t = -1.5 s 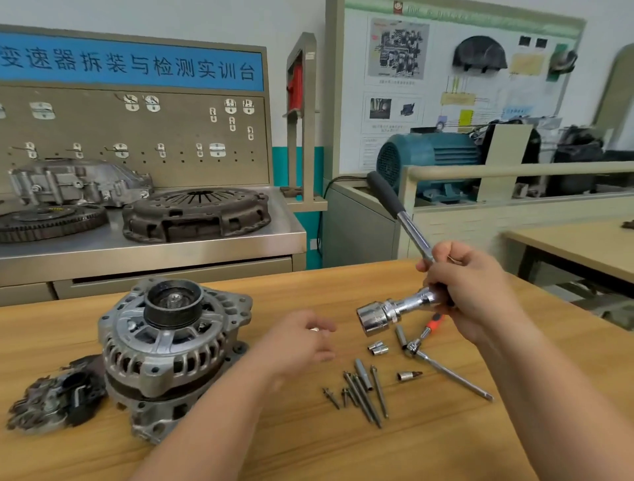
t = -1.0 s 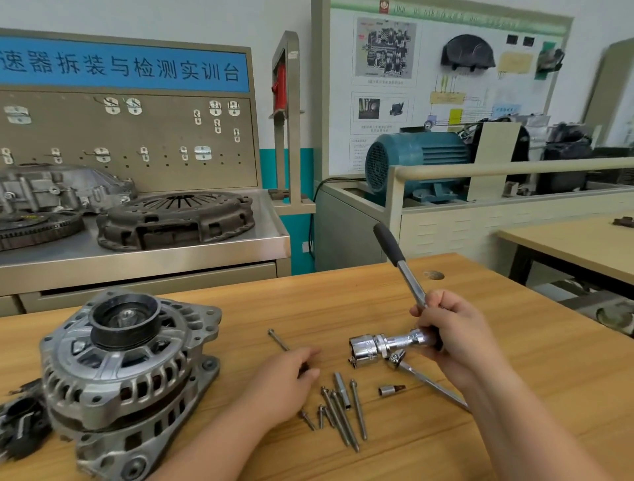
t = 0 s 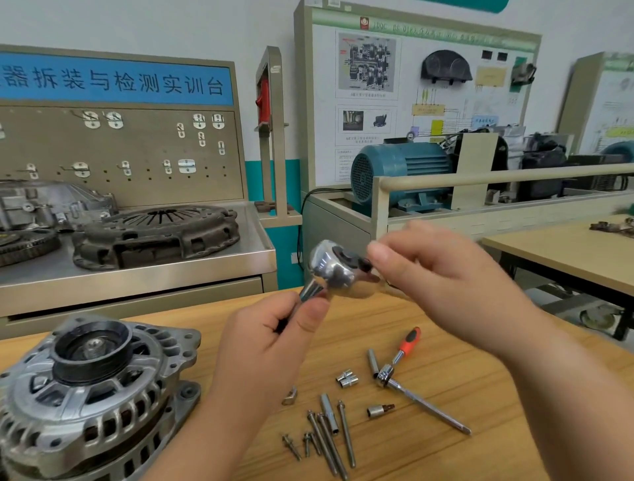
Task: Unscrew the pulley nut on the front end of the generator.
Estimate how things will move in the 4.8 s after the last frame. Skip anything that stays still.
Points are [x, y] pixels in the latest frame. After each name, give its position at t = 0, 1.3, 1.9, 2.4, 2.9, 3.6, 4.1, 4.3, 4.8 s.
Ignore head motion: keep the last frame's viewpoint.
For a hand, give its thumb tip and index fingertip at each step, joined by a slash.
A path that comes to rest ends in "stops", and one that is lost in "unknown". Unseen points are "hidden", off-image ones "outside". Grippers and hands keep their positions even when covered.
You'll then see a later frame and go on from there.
large ratchet wrench with black handle: [371, 275] [433, 447] [389, 449] [364, 462] stops
short chrome extension bar: [309, 294] [303, 335] [292, 338] [320, 323] [429, 251] [388, 424] stops
large chrome socket: hidden [292, 388] [288, 392] [321, 396] [287, 338] [336, 385] [365, 412] stops
bunch of steel bolts: [325, 438] [325, 438] [325, 438] [325, 438] [325, 438] [325, 438] [325, 438] outside [321, 458]
left hand: [331, 303]/[309, 331] [308, 330]/[316, 351] [297, 333]/[306, 356] [329, 338]/[341, 352] [312, 320]/[305, 310] [372, 369]/[361, 378] [334, 369]/[325, 336] outside/[298, 403] outside/[303, 375]
right hand: [374, 248]/[360, 279] [356, 383]/[360, 364] [325, 372]/[333, 352] [295, 304]/[299, 332] [407, 244]/[412, 250] [387, 385]/[378, 392] [357, 322]/[350, 309] [345, 338]/[345, 335] [345, 353]/[345, 352]

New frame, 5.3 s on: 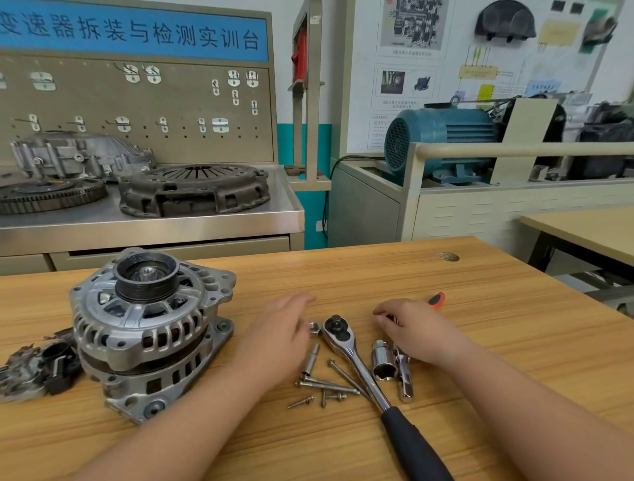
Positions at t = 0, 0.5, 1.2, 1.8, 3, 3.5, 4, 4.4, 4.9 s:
small ratchet with red handle: [435, 301] [435, 301] [422, 324] [514, 284] [478, 388] [487, 399] [447, 374] stops
long thin extension bar: hidden hidden [453, 364] [446, 281] [378, 304] [426, 351] [442, 396] hidden hidden
generator front housing with copper stator: [149, 315] [149, 315] [149, 315] [149, 315] [149, 315] [149, 315] [149, 315] [149, 315] [166, 314]
generator rear housing with rotor: [157, 377] [157, 377] [157, 377] [157, 377] [157, 377] [157, 377] [157, 377] [157, 377] [173, 375]
long steel bolt: [288, 319] [284, 327] [309, 349] [301, 371] stops
left hand: [313, 316]/[318, 285] [283, 351]/[303, 316] [316, 344]/[333, 315] [447, 294]/[438, 251] [375, 308]/[389, 292] [444, 387]/[438, 369] [319, 299]/[338, 303] [80, 285]/[68, 279] [114, 285]/[121, 283]
right hand: [375, 312]/[371, 309] [391, 304]/[380, 302] [418, 322]/[406, 313] [480, 241]/[449, 258] [437, 333]/[431, 318] [437, 325]/[433, 320] [431, 291]/[432, 295] [222, 275]/[229, 262] [189, 248]/[202, 275]

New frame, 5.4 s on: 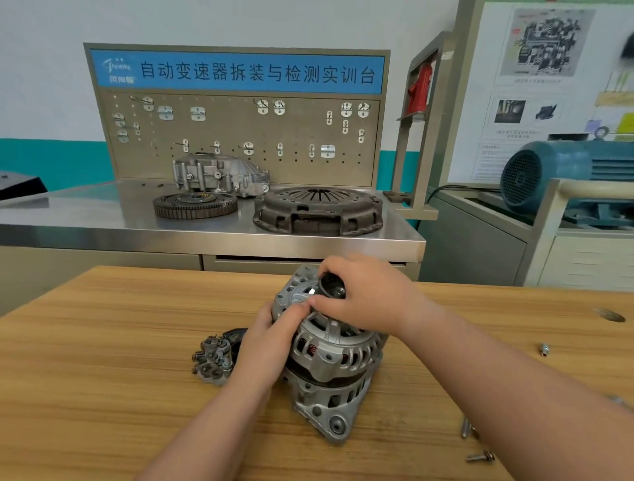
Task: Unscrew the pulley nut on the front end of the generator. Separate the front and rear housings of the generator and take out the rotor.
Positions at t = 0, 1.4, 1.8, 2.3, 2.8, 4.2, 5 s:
black pulley: [333, 285] [439, 383] [445, 384] stops
generator front housing with copper stator: [332, 335] [326, 324] [328, 328] [327, 334] [317, 343] [347, 425] [347, 425]
generator rear housing with rotor: [333, 394] [330, 392] [330, 392] [289, 292] [288, 296] [347, 366] [357, 295]
left hand: [304, 297]/[298, 297] [307, 297]/[299, 298] [316, 304]/[308, 305] [329, 349]/[318, 263] [327, 357]/[288, 253] [376, 435]/[317, 328] [350, 338]/[315, 245]
right hand: [303, 296]/[312, 269] [421, 398]/[408, 359] [361, 276]/[369, 284] [360, 256]/[349, 285] [298, 268]/[301, 278] [348, 449]/[374, 322] [376, 331]/[383, 250]

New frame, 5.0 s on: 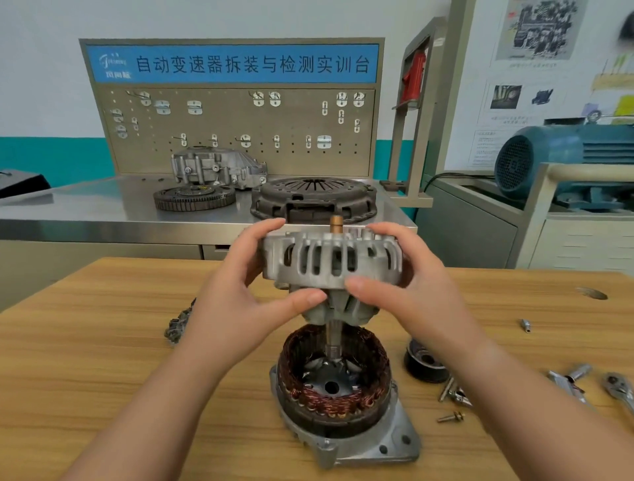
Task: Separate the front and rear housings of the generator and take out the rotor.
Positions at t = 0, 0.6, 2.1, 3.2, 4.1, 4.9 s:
generator front housing with copper stator: [337, 397] [337, 397] [337, 397] [345, 415] [339, 395] [340, 396]
generator rear housing with rotor: [333, 268] [326, 286] [311, 305] [306, 294] stops
star-shaped metal fan plate: [332, 380] [332, 380] [332, 380] [311, 371] [389, 286] [375, 312]
left hand: [326, 304]/[296, 224] [302, 258]/[282, 277] [274, 270]/[276, 305] [293, 338]/[317, 315] [302, 355]/[310, 335] [292, 348]/[297, 346]
right hand: [346, 295]/[358, 228] [318, 234]/[338, 260] [330, 271]/[340, 291] [309, 381]/[302, 373] [405, 276]/[410, 271] [365, 348]/[393, 345]

